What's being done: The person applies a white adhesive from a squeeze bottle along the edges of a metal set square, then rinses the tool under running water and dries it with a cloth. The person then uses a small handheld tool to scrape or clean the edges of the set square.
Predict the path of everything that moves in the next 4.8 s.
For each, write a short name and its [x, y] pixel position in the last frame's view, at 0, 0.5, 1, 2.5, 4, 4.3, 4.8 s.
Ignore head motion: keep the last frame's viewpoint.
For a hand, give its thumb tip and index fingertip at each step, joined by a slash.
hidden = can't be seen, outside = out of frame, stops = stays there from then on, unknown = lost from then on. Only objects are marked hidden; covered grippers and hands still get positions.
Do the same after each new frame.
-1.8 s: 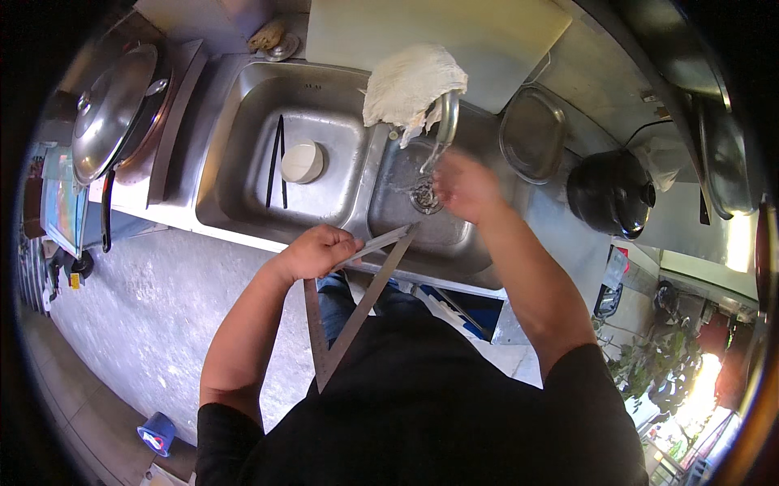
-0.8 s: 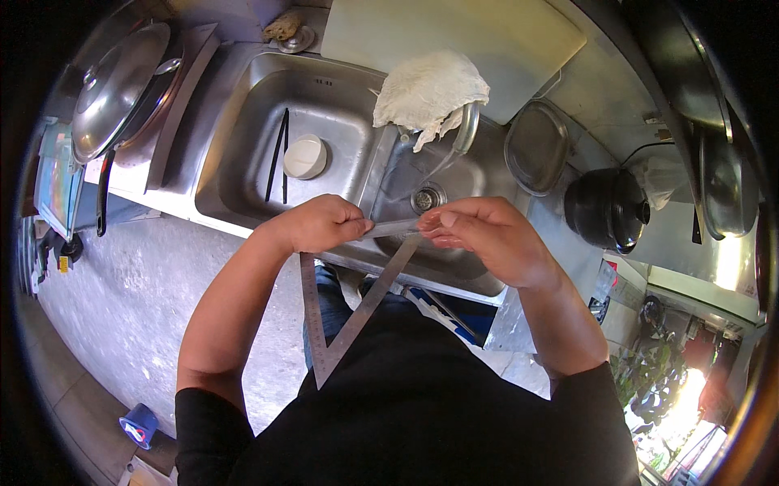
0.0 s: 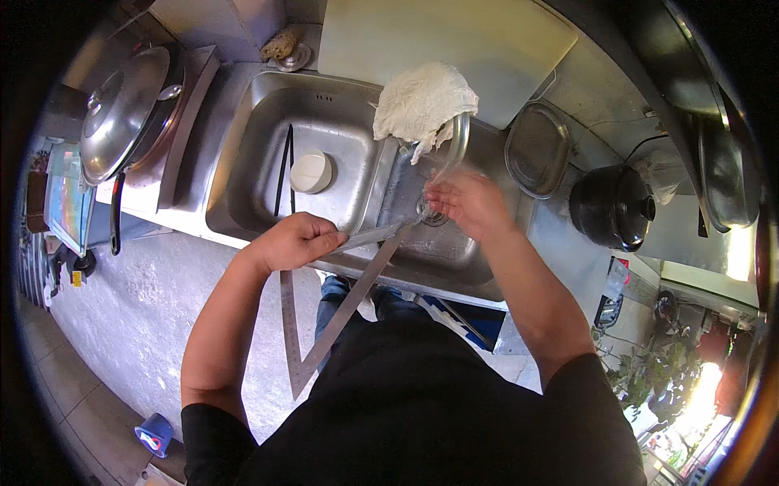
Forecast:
metal triangular set square: [349, 304] [340, 303] [352, 299] [344, 277] [339, 290] [299, 326] [205, 440]
left hand: [343, 239]/[325, 254] [328, 239]/[314, 244] [341, 239]/[324, 244] [314, 224]/[301, 233] [291, 230]/[282, 245] [231, 285]/[248, 297] [178, 445]/[192, 438]
right hand: [443, 175]/[434, 177] [458, 188]/[446, 190] [436, 216]/[423, 212] [442, 181]/[440, 182] [432, 242]/[442, 211] [448, 248]/[459, 217] [336, 290]/[335, 252]

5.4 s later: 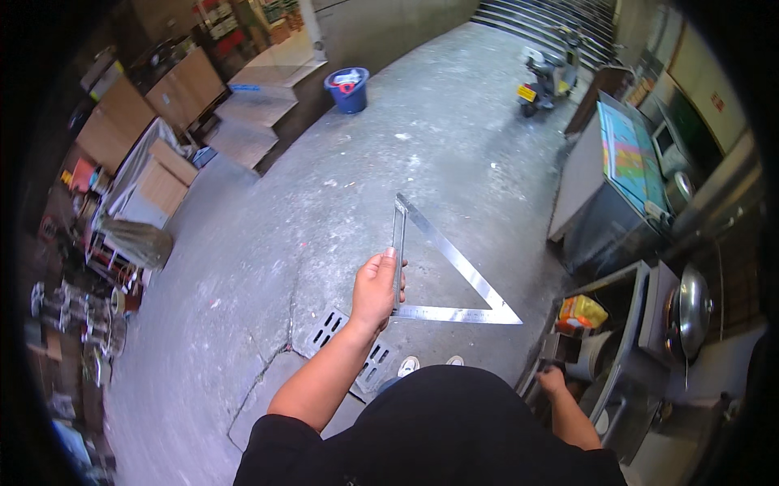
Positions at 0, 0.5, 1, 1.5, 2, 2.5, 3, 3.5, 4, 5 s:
metal triangular set square: [453, 259] [438, 253] [451, 246] [424, 254] [404, 244] [380, 232] [386, 238] [326, 254] [275, 239] [207, 174]
left hand: [390, 249]/[404, 265] [381, 262]/[399, 274] [395, 259]/[414, 270] [390, 257]/[402, 271] [355, 270]/[353, 277] [376, 267]/[379, 273] [375, 265]/[386, 274] [367, 283]/[352, 276] [324, 267]/[310, 255] [232, 193]/[224, 181]
right hand: [535, 373]/[541, 372] [536, 357]/[542, 354] [535, 351]/[541, 349] [534, 354]/[541, 353] [531, 357]/[536, 355] [527, 352]/[531, 349] [527, 358]/[531, 355] [526, 361]/[532, 359] [517, 331]/[522, 329] [455, 282]/[465, 286]

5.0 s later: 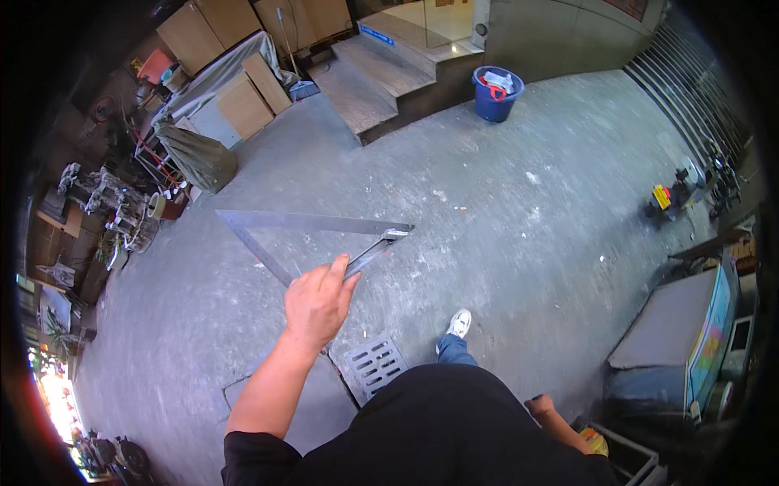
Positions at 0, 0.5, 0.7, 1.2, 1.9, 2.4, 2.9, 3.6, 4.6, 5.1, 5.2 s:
metal triangular set square: [314, 225] [318, 154] [305, 135] [294, 112] hidden hidden [245, 148] [279, 261] hidden hidden hidden
left hand: [352, 279]/[345, 257] [357, 206]/[348, 181] [343, 184]/[335, 160] [324, 163]/[317, 139] [287, 353]/[284, 352] [272, 290]/[272, 296] [254, 161]/[247, 163] [288, 258]/[289, 265] [267, 186]/[267, 194] [259, 147]/[258, 155] [259, 143]/[258, 150]
right hand: [525, 403]/[530, 407] [541, 280]/[547, 278] [531, 283]/[536, 281] [521, 328]/[528, 333] [513, 319]/[520, 321] [486, 239]/[490, 241] [489, 304]/[495, 299] [438, 122]/[441, 123] [417, 119]/[427, 121] [365, 69]/[375, 74] [364, 54]/[373, 59]

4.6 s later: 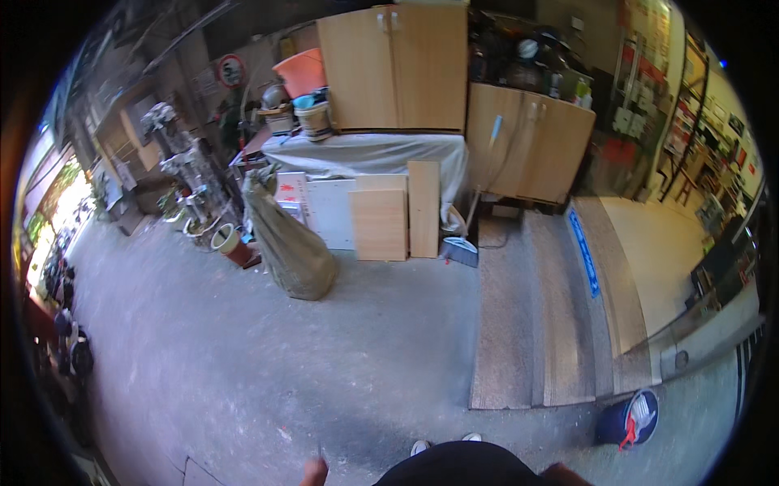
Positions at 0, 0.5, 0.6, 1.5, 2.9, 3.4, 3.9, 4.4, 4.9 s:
metal triangular set square: hidden hidden hidden hidden [440, 146] [449, 70] stops
yellow and black utility knife: hidden hidden hidden hidden [563, 108] [537, 136] [502, 90] [488, 90] [483, 90]
left hand: [325, 455]/[322, 458] [345, 398]/[339, 402] [349, 391]/[343, 394] [403, 265]/[401, 274] [456, 157]/[449, 157] [468, 93]/[464, 80] stops
right hand: [533, 477]/[540, 479] [543, 428]/[548, 425] [562, 418]/[565, 414] [558, 359]/[563, 365] [562, 111]/[565, 109] [539, 134]/[536, 135] [501, 85]/[500, 99] [484, 86]/[490, 101] [483, 87]/[481, 95]

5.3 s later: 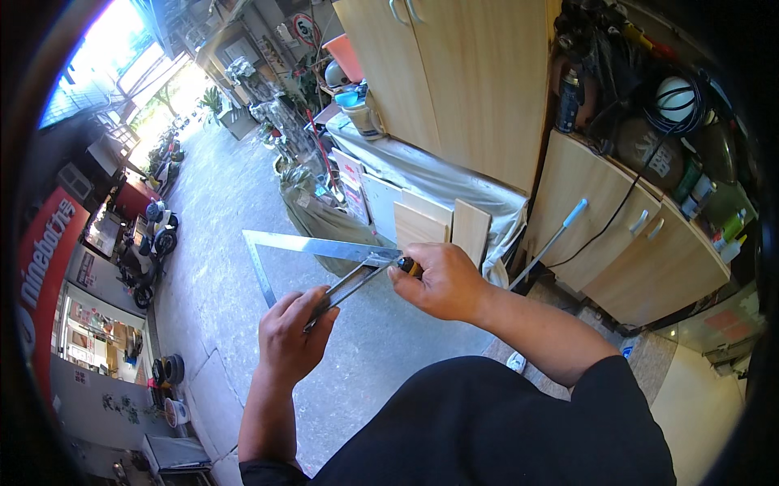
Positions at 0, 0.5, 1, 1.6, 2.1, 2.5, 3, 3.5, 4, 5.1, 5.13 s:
metal triangular set square: [319, 247] [323, 246] [330, 247] [324, 238] [333, 241] [346, 266] [352, 269] [351, 275] [339, 307] [296, 311] [296, 311]
yellow and black utility knife: [409, 266] [409, 266] [402, 263] [400, 258] [403, 257] [406, 257] [398, 260] [400, 262] [391, 247] [370, 220] [370, 220]
left hand: [331, 311]/[323, 289] [336, 310]/[327, 290] [334, 310]/[328, 288] [329, 299]/[324, 280] [335, 304]/[329, 283] [332, 307]/[330, 291] [335, 313]/[332, 300] [330, 310]/[335, 296] [289, 277]/[315, 293] [310, 274]/[337, 293] [310, 274]/[336, 293]
right hand: [392, 274]/[413, 274] [394, 273]/[411, 270] [386, 272]/[407, 270] [389, 269]/[404, 264] [389, 266]/[407, 261] [392, 266]/[411, 263] [384, 269]/[406, 268] [387, 270]/[408, 269] [378, 254]/[401, 251] [364, 237]/[386, 228] [364, 237]/[386, 229]

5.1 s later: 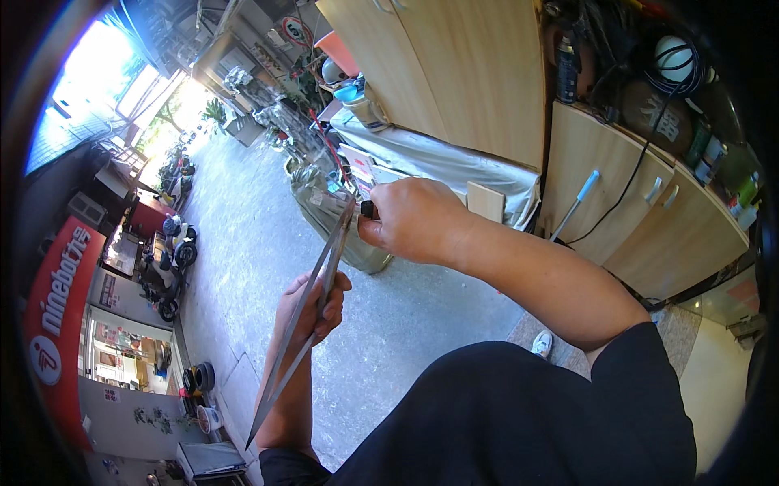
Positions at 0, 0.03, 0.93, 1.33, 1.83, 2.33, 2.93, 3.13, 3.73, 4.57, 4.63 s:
yellow and black utility knife: [369, 210] [369, 210] [369, 203] [366, 208] [366, 218] [365, 222] [365, 227] [371, 218] [379, 212] stops
right hand: [363, 228]/[386, 217] [364, 228]/[387, 217] [366, 217]/[390, 212] [361, 221]/[387, 214] [366, 234]/[387, 226] [365, 238]/[387, 231] [367, 242]/[390, 234] [369, 237]/[390, 227] [377, 229]/[399, 223] [379, 225]/[405, 219] [379, 224]/[406, 218]

